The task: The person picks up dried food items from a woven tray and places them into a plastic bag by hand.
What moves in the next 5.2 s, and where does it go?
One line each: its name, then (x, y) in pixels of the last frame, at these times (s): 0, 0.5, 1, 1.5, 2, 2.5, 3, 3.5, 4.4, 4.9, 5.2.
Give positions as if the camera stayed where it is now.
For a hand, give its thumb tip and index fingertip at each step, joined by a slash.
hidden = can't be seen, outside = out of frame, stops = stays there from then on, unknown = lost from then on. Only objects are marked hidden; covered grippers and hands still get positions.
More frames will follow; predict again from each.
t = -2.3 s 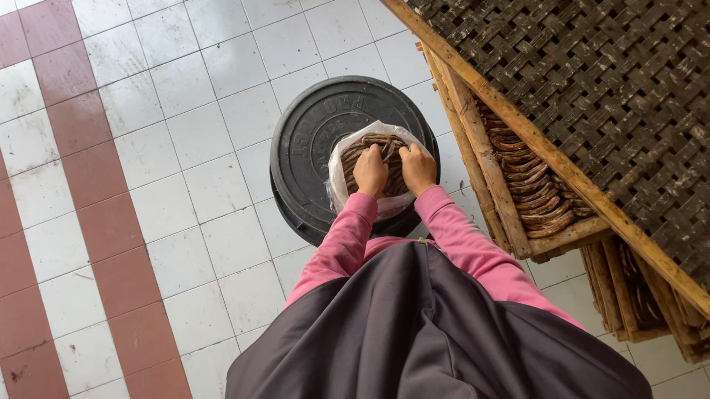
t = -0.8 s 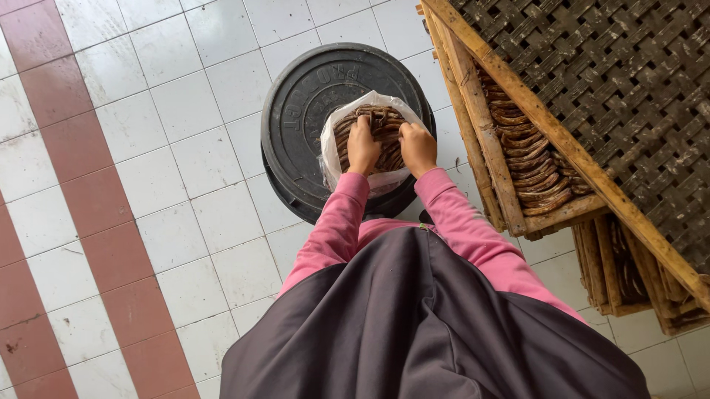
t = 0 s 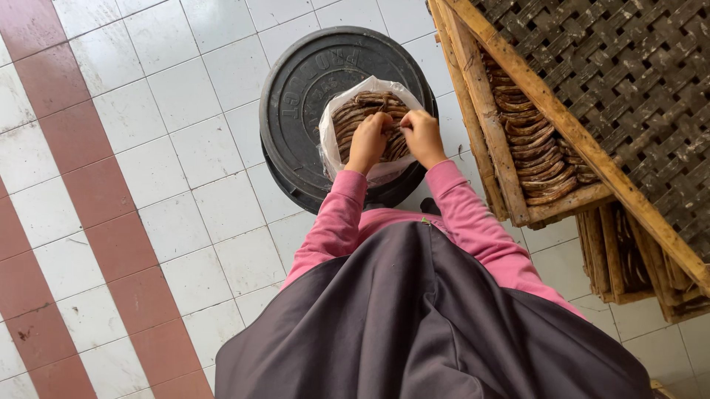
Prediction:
bunch of dried banana strips: hidden hidden hidden outside outside outside outside (564, 81) (419, 124) (415, 131) (415, 148)
left hand: (385, 131)/(389, 120) (383, 151)/(387, 147) (467, 130)/(469, 116) outside outside outside outside (546, 100)/(545, 71) (408, 130)/(411, 126) (416, 136)/(412, 123) (413, 152)/(410, 142)
right hand: (404, 127)/(404, 124) (401, 146)/(400, 148) (469, 185)/(471, 176) outside outside outside outside (580, 101)/(568, 83) (430, 127)/(424, 128) (426, 138)/(419, 126) (427, 156)/(421, 145)

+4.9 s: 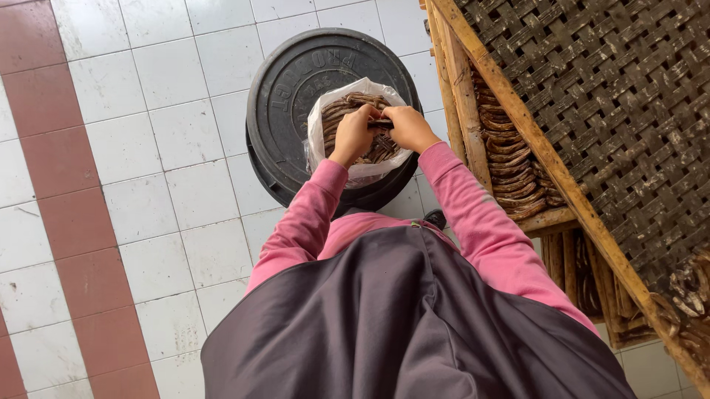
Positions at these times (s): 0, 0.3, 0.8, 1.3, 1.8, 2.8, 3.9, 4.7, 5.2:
bunch of dried banana strips: (379, 123) (378, 141) (381, 147) (379, 149) (380, 150) (378, 141) (376, 138) hidden hidden
left hand: (379, 128)/(376, 115) (376, 144)/(373, 133) (370, 158)/(374, 149) (370, 159)/(373, 156) (375, 168)/(376, 152) (370, 153)/(367, 139) (365, 141)/(370, 138) (372, 176)/(357, 146) (373, 168)/(367, 142)
right hand: (388, 132)/(383, 119) (388, 149)/(384, 138) (395, 133)/(388, 131) (387, 132)/(386, 131) (386, 127)/(383, 125) (387, 140)/(383, 133) (387, 135)/(384, 133) (375, 179)/(377, 158) (417, 201)/(409, 183)

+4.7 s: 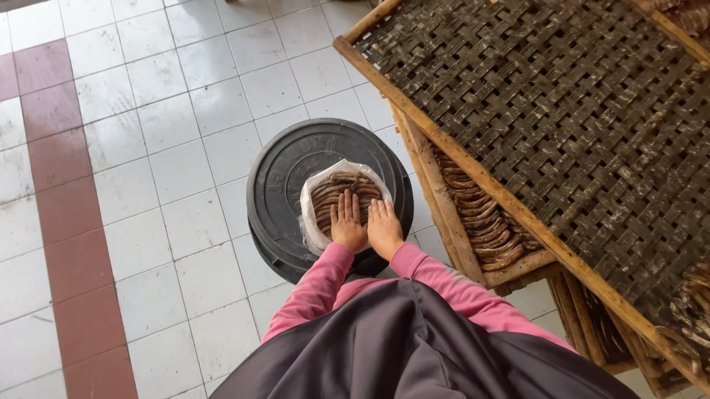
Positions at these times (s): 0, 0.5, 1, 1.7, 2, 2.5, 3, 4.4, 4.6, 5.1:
bunch of dried banana strips: hidden outside outside outside outside outside (677, 160) (402, 244) (400, 242) (364, 199)
left hand: (369, 221)/(353, 195) (370, 212)/(361, 190) (656, 271)/(677, 256) outside outside outside (667, 150)/(667, 148) (397, 250)/(398, 246) (402, 258)/(404, 243) (374, 199)/(370, 190)
right hand: (372, 223)/(372, 205) (412, 236)/(402, 220) (699, 320)/(706, 306) outside outside outside (665, 171)/(661, 154) (384, 206)/(383, 200) (382, 202)/(381, 202) (379, 204)/(375, 196)

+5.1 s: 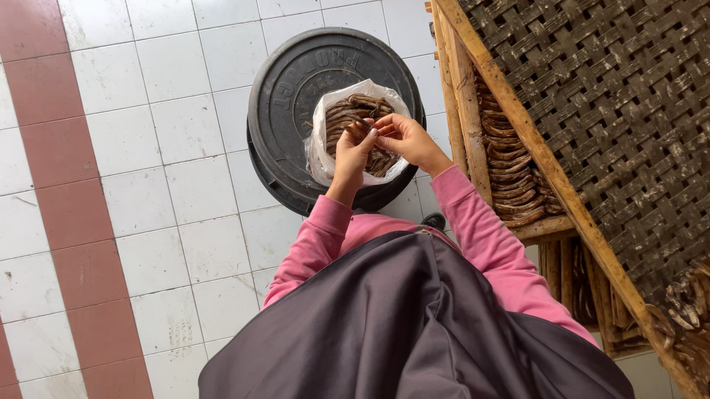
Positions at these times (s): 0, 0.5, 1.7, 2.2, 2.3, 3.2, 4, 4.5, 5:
bunch of dried banana strips: (362, 130) (374, 140) (369, 115) (376, 127) (373, 134) (382, 156) (368, 157) (383, 157) (386, 154)
left hand: (373, 131)/(370, 121) (369, 145)/(365, 131) (367, 125)/(363, 111) (359, 162)/(366, 154) (367, 172)/(370, 158) (356, 131)/(347, 107) (358, 178)/(368, 148) (380, 176)/(383, 170) (385, 155)/(377, 145)
right hand: (378, 137)/(375, 128) (383, 147)/(381, 142) (394, 105)/(380, 119) (393, 121)/(390, 119) (386, 134)/(382, 127) (382, 133)/(378, 131) (377, 152)/(375, 152) (402, 169)/(397, 167) (399, 166)/(397, 169)

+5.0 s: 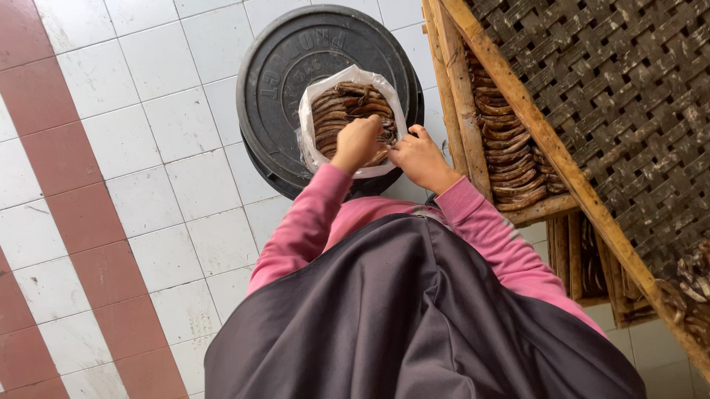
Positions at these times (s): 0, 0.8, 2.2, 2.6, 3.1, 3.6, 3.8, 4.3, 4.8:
bunch of dried banana strips: hidden hidden outside outside outside (579, 104) (506, 113) (414, 119) (388, 127)
left hand: (385, 146)/(376, 137) (382, 168)/(375, 164) outside outside outside (575, 112)/(566, 92) (507, 114)/(503, 99) (423, 123)/(413, 113) (396, 128)/(382, 107)
right hand: (399, 156)/(397, 160) (408, 180)/(408, 172) outside outside outside (591, 119)/(587, 99) (525, 133)/(520, 117) (436, 122)/(431, 114) (435, 146)/(432, 142)

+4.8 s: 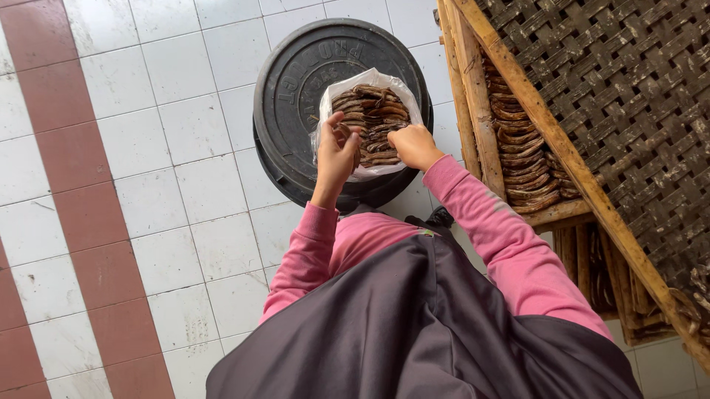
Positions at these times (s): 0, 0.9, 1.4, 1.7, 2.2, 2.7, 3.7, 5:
bunch of dried banana strips: (346, 133) (351, 123) (346, 125) (354, 127) (372, 133) (373, 137) (372, 149) hidden
left hand: (355, 134)/(341, 114) (362, 119)/(345, 106) (356, 124)/(338, 111) (358, 126)/(342, 115) (371, 144)/(366, 130) (366, 150)/(366, 136) (364, 150)/(367, 148) (696, 337)/outside
right hand: (399, 151)/(396, 147) (389, 157)/(389, 157) (385, 159)/(384, 160) (370, 141)/(372, 121) (388, 141)/(381, 133) (388, 143)/(382, 138) (380, 147)/(381, 147) outside

